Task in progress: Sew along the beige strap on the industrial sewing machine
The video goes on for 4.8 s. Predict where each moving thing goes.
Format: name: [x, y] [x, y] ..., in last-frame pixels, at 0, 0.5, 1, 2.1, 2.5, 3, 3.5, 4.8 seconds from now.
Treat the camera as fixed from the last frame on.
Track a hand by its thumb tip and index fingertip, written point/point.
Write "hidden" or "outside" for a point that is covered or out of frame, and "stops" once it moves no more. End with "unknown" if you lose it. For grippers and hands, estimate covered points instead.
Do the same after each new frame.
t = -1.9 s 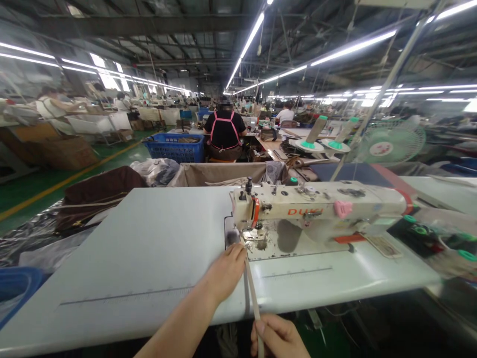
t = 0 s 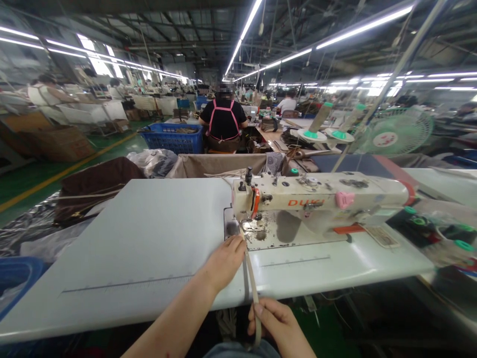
right hand: [254, 302]/[250, 321] [254, 300]/[250, 321] [249, 306]/[243, 306] [255, 300]/[251, 321] [254, 301]/[250, 322] [247, 307]/[247, 309] [245, 286]/[245, 300] [265, 310]/[255, 306]

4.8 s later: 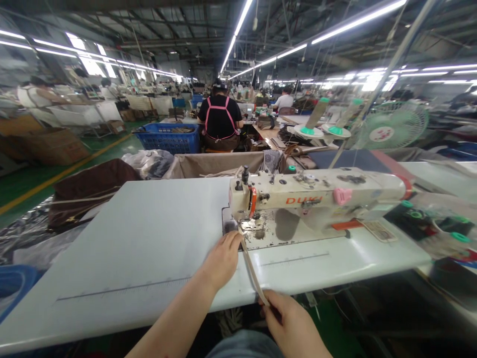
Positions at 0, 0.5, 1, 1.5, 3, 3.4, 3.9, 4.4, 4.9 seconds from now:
left hand: [233, 248]/[243, 236] [232, 246]/[242, 235] [231, 247]/[243, 235] [240, 248]/[245, 237] [241, 250]/[246, 246] [241, 250]/[245, 245] [241, 250]/[245, 245] [242, 250]/[246, 243] [242, 250]/[247, 247]
right hand: [265, 309]/[255, 305] [256, 302]/[264, 304] [259, 308]/[257, 310] [257, 327]/[256, 357] [255, 309]/[252, 321] [254, 313]/[251, 333] [254, 314]/[252, 341] [255, 317]/[252, 343] [253, 304]/[248, 306]

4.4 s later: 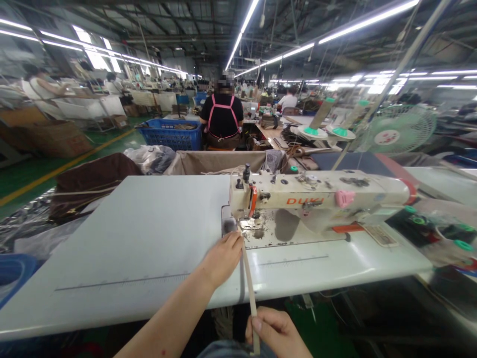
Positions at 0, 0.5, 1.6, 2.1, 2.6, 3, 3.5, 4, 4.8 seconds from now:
right hand: [251, 316]/[247, 342] [250, 303]/[244, 305] [251, 306]/[248, 331] [250, 308]/[247, 333] [248, 300]/[244, 302] [249, 303]/[244, 317] [249, 306]/[248, 331] [250, 307]/[246, 330] [248, 300]/[244, 308]

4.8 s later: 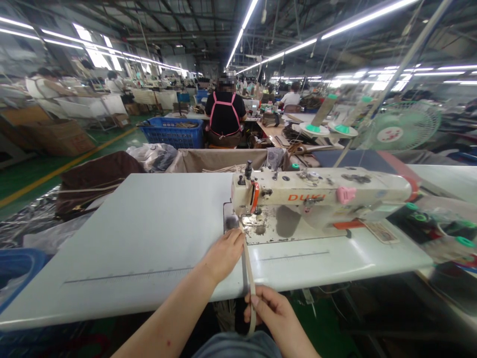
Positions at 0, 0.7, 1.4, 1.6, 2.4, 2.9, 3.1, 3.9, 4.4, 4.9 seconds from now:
right hand: [250, 293]/[246, 301] [250, 299]/[248, 319] [251, 300]/[248, 320] [248, 308]/[252, 325] [252, 296]/[248, 309] [253, 296]/[248, 316] [253, 297]/[249, 319] [245, 303]/[244, 307] [251, 297]/[247, 311] [251, 298]/[248, 316]

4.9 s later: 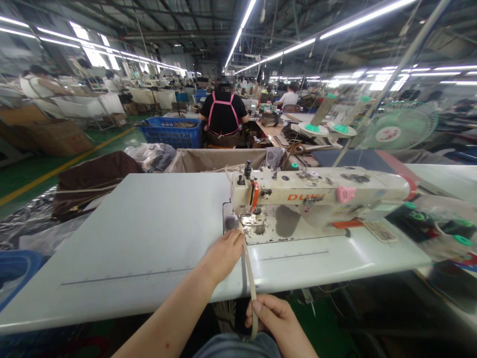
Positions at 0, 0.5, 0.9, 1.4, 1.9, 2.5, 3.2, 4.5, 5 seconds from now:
right hand: [251, 298]/[248, 317] [252, 298]/[249, 318] [247, 308]/[249, 323] [249, 296]/[245, 309] [253, 295]/[248, 310] [252, 297]/[250, 320] [248, 303]/[244, 302] [249, 300]/[245, 331] [248, 308]/[250, 323]

